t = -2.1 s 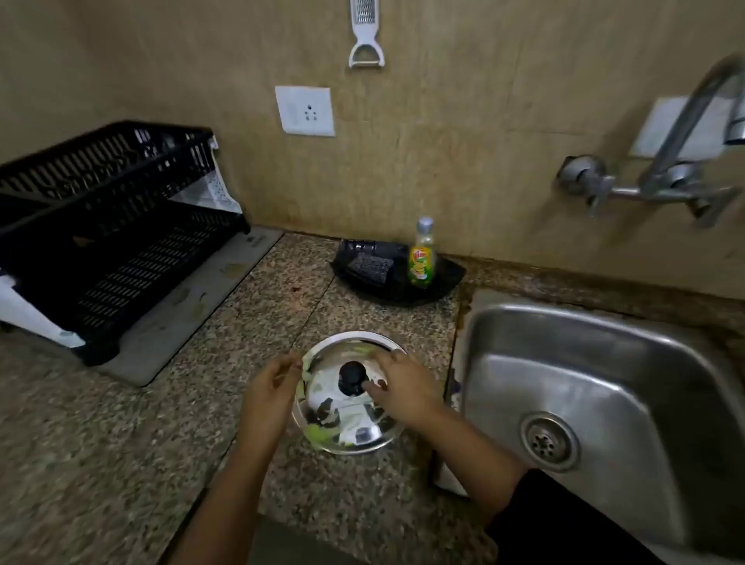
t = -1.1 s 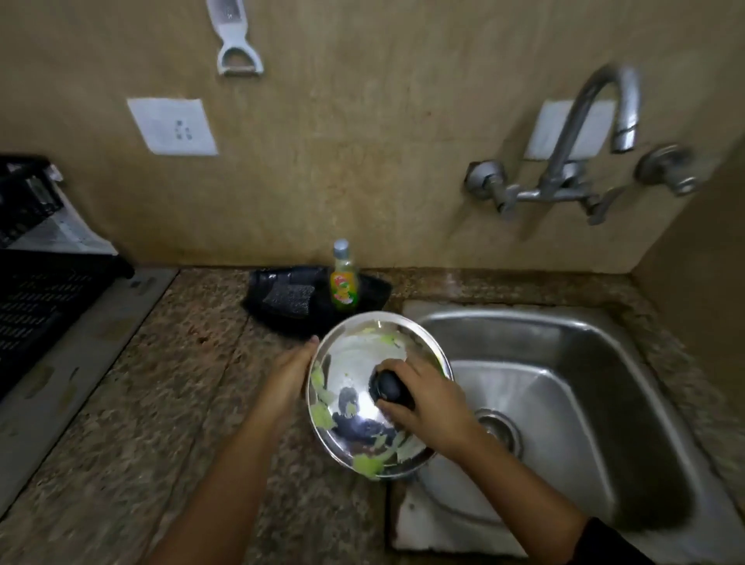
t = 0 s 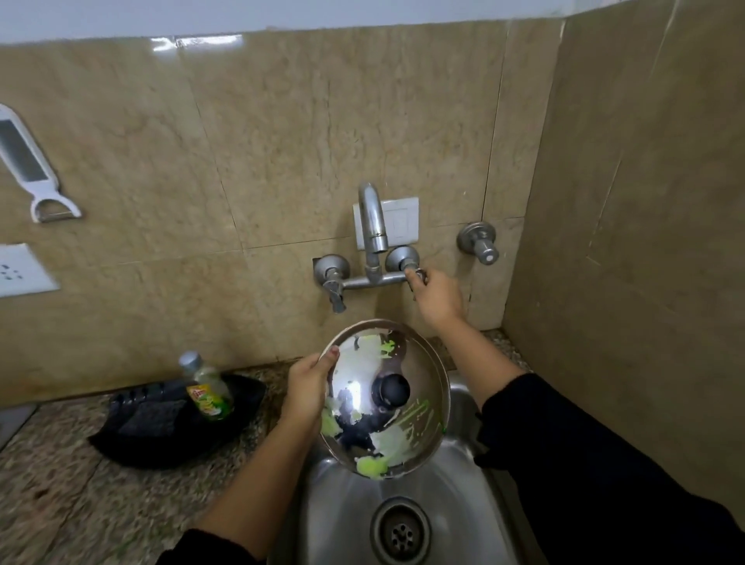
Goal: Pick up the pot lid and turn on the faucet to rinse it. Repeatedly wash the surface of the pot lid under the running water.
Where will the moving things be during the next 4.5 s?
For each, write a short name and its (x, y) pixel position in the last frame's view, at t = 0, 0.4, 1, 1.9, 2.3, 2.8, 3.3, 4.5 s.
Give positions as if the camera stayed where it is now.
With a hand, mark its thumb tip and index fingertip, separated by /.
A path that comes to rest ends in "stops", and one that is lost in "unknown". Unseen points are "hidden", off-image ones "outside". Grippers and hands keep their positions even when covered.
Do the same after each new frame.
steel pot lid with black knob: (384, 398) (387, 406) (388, 401) (379, 391) (378, 396) (373, 385) (380, 390) (376, 398)
left hand: (336, 348)/(338, 367) (340, 354)/(342, 374) (341, 353)/(348, 367) (340, 347)/(347, 362) (344, 340)/(342, 368) (325, 327)/(337, 343) (332, 328)/(340, 349) (347, 337)/(343, 365)
right hand: (409, 267)/(413, 284) (416, 264)/(408, 284) (362, 367)/(370, 328) (384, 317)/(380, 314) (380, 319)/(379, 323) (404, 298)/(405, 316) (419, 265)/(414, 288) (368, 324)/(364, 324)

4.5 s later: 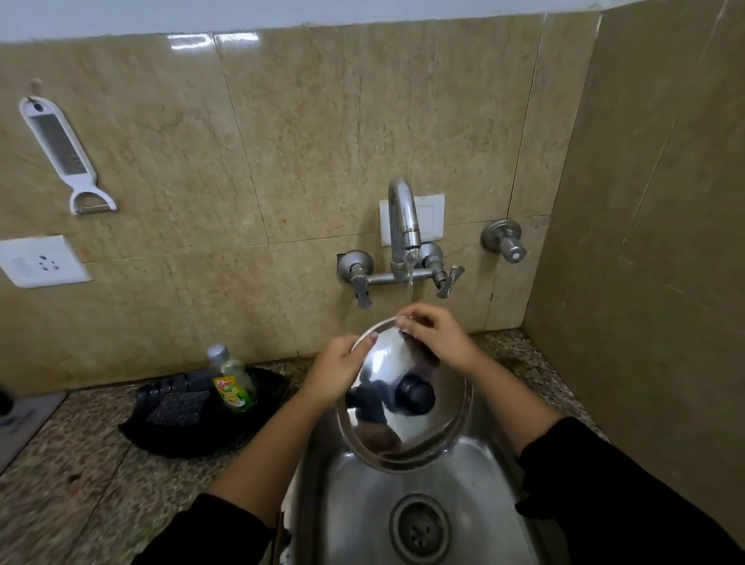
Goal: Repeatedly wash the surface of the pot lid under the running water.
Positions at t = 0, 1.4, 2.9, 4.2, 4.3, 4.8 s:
steel pot lid with black knob: (405, 394) (380, 367) (406, 385) (407, 404) (411, 398) (422, 383)
left hand: (376, 332)/(372, 360) (328, 336)/(342, 356) (353, 336)/(363, 360) (358, 367)/(369, 372) (356, 360)/(371, 368) (361, 355)/(383, 362)
right hand: (396, 320)/(392, 320) (409, 345)/(410, 321) (435, 349)/(421, 325) (415, 337)/(419, 341) (412, 336)/(418, 327) (420, 358)/(430, 318)

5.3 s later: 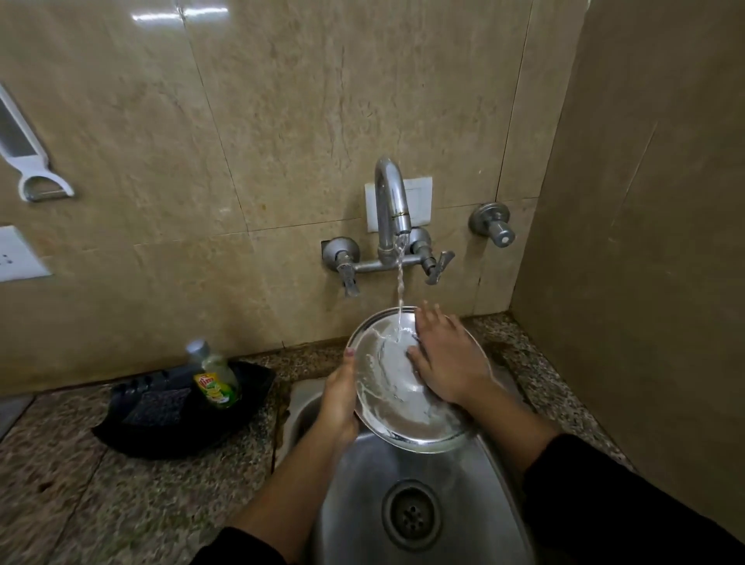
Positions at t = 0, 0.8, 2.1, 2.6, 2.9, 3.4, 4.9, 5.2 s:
steel pot lid with black knob: (416, 380) (407, 387) (412, 414) (411, 399) (393, 388) (403, 382) (393, 412) (408, 431)
left hand: (360, 350)/(378, 357) (369, 369)/(372, 356) (378, 362)/(389, 349) (364, 337)/(382, 343) (333, 342)/(355, 350) (340, 341)/(361, 357) (373, 378)/(379, 376) (383, 395)/(387, 388)
right hand: (410, 344)/(417, 307) (398, 304)/(400, 318) (362, 334)/(366, 335) (363, 321)/(367, 328) (430, 326)/(445, 308) (418, 354)/(443, 314) (364, 359)/(368, 359) (386, 367)/(389, 368)

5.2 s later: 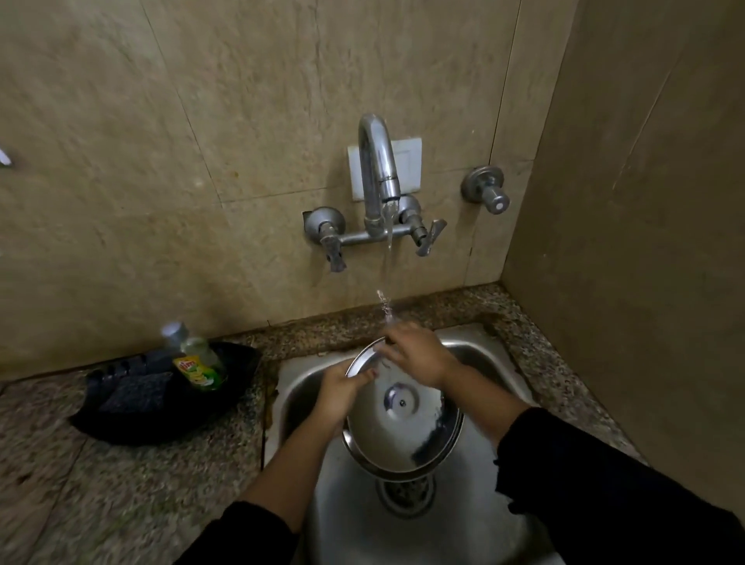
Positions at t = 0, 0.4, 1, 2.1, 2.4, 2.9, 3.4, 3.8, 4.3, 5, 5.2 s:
steel pot lid with black knob: (402, 408) (392, 419) (392, 423) (396, 423) (392, 410) (386, 409) (384, 408) (398, 405) (404, 432) (384, 407) (408, 401)
left hand: (375, 374)/(378, 365) (369, 386)/(370, 379) (363, 389)/(366, 385) (370, 386)/(372, 376) (360, 380)/(362, 374) (331, 366)/(350, 373) (323, 369)/(344, 382) (333, 375)/(353, 385) (339, 407)/(350, 434) (329, 380)/(344, 390) (361, 358)/(373, 369)
right hand: (377, 345)/(381, 345) (379, 360)/(379, 357) (367, 363)/(372, 364) (371, 351)/(388, 359) (391, 337)/(407, 354) (402, 355)/(408, 335) (416, 400)/(418, 361) (357, 463)/(343, 406) (396, 390)/(395, 398) (394, 325)/(400, 338) (364, 345)/(374, 342)

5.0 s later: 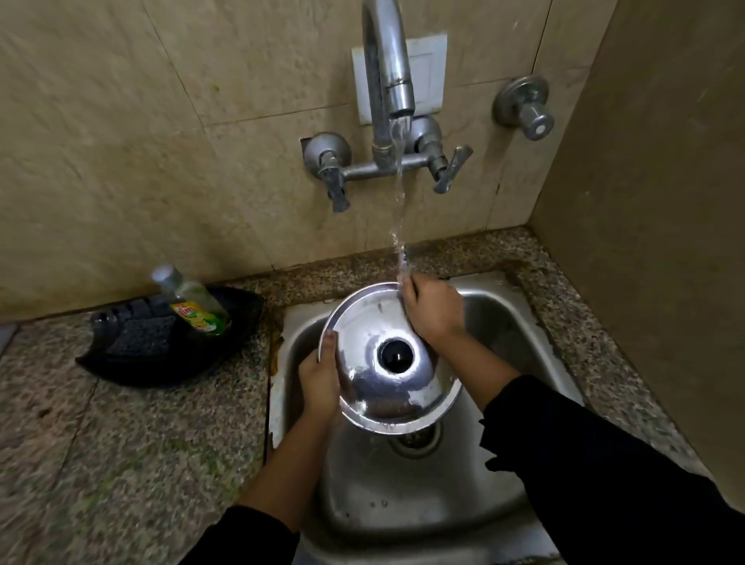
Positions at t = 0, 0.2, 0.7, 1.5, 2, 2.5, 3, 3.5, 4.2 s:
steel pot lid with black knob: (391, 358) (417, 354) (408, 347) (398, 353) (373, 320) (383, 302) (453, 293) (390, 335) (399, 345)
left hand: (333, 329)/(349, 339) (366, 307)/(380, 318) (371, 291)/(375, 308) (369, 289)/(368, 316) (305, 306)/(319, 311) (321, 314)/(336, 312) (383, 301)/(392, 295) (327, 338)/(338, 338) (325, 327)/(346, 339)
right hand: (404, 271)/(411, 286) (370, 294)/(381, 290) (392, 269)/(410, 282) (378, 255)/(391, 277) (429, 275)/(431, 307) (443, 274)/(432, 283) (517, 274)/(502, 278) (441, 305)/(447, 291) (407, 295)/(406, 292)

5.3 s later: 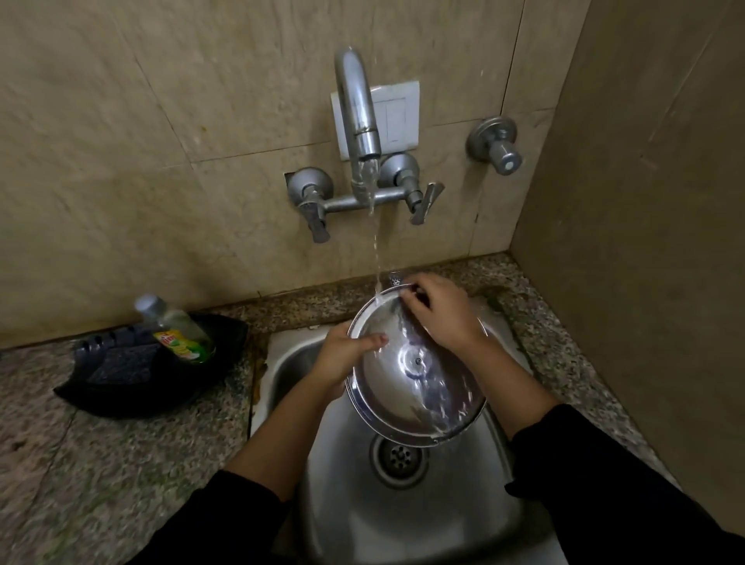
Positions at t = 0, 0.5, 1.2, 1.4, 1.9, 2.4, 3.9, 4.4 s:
steel pot lid with black knob: (417, 365) (373, 358) (357, 374) (333, 367) (391, 329) (409, 383) (349, 369) (374, 383)
left hand: (388, 342)/(385, 327) (329, 346)/(335, 335) (290, 336)/(313, 339) (254, 358)/(287, 351) (335, 337)/(354, 331) (377, 371)/(370, 387) (294, 340)/(307, 353) (316, 337)/(340, 358)
right hand: (404, 290)/(406, 285) (390, 278)/(408, 312) (413, 295)/(399, 319) (408, 325)/(380, 339) (431, 329)/(415, 329) (452, 356)/(429, 377) (372, 383)/(376, 346) (372, 367)/(370, 365)

